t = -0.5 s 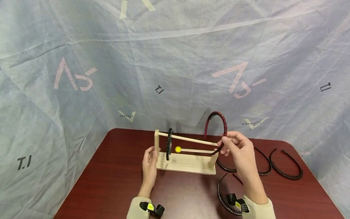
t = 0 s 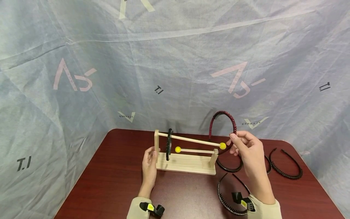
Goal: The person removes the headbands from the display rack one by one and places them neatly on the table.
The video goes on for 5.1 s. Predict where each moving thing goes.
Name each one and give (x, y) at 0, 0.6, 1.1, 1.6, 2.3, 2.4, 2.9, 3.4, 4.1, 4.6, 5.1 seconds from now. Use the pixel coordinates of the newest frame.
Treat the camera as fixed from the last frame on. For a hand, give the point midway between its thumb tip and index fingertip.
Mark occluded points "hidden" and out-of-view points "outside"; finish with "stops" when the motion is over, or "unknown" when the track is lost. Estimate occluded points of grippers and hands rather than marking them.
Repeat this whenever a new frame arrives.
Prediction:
red headband: (223, 130) (227, 134) (240, 140) (252, 151) (268, 162) (270, 166) (285, 197) (282, 200) (274, 201) stops
right hand: (231, 135) (240, 141) (251, 148) (265, 160) (285, 177) (285, 180) (292, 196) (286, 193) (282, 193) (279, 194) (276, 180)

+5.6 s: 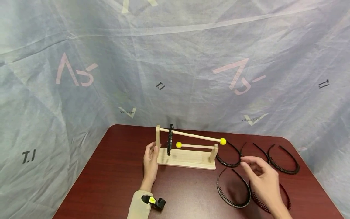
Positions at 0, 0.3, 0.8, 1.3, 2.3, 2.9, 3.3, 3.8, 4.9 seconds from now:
black headband: (170, 139) (170, 139) (170, 139) (170, 139) (173, 138) (179, 136) (185, 135) (197, 133) (221, 132)
right hand: (243, 161) (221, 159) (193, 155) (177, 146) (170, 140) (176, 140) (183, 139) (196, 136) (221, 133)

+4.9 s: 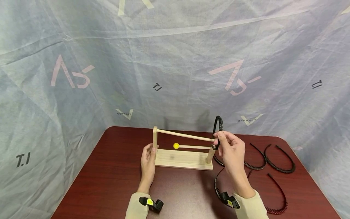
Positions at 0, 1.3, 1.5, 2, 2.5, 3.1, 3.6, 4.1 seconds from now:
black headband: (218, 132) (238, 136) (241, 137) (253, 146) (265, 153) (281, 166) (296, 180) hidden
right hand: (217, 134) (236, 147) (240, 151) (252, 160) (269, 171) (287, 184) (305, 194) unknown

